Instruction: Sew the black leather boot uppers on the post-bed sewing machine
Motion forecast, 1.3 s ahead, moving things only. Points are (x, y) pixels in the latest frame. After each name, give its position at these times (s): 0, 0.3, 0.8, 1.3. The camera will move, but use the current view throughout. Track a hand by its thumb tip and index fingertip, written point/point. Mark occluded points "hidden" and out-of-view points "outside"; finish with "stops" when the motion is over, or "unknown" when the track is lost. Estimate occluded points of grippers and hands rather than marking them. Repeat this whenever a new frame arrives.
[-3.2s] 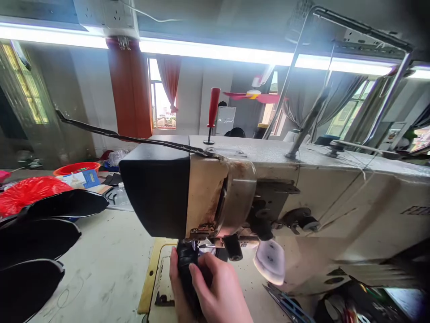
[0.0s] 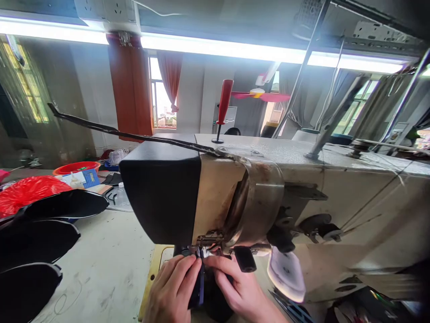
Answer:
left hand: (180, 278)/(200, 260) (185, 275)/(202, 263) (186, 274)/(204, 264) (173, 290)/(184, 291)
right hand: (219, 268)/(203, 264) (218, 264)/(204, 259) (218, 261)/(210, 259) unknown

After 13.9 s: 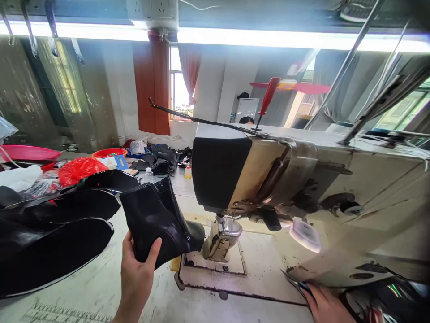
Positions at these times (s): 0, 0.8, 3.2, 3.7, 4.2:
black leather boot upper: (159, 223) (151, 236) (120, 204) stops
black leather boot upper: hidden hidden (169, 276) outside (239, 279)
blue thread snips: (301, 287) (287, 291) (287, 291) (287, 291) hidden
left hand: (157, 234)/(139, 226) (157, 248)/(140, 243) (130, 294)/(131, 280) (175, 301)/(179, 282) (226, 235)/(224, 240)
right hand: (308, 295)/(300, 288) (197, 248)/(201, 267) (212, 285)/(204, 262) (189, 318)/(202, 312) unknown

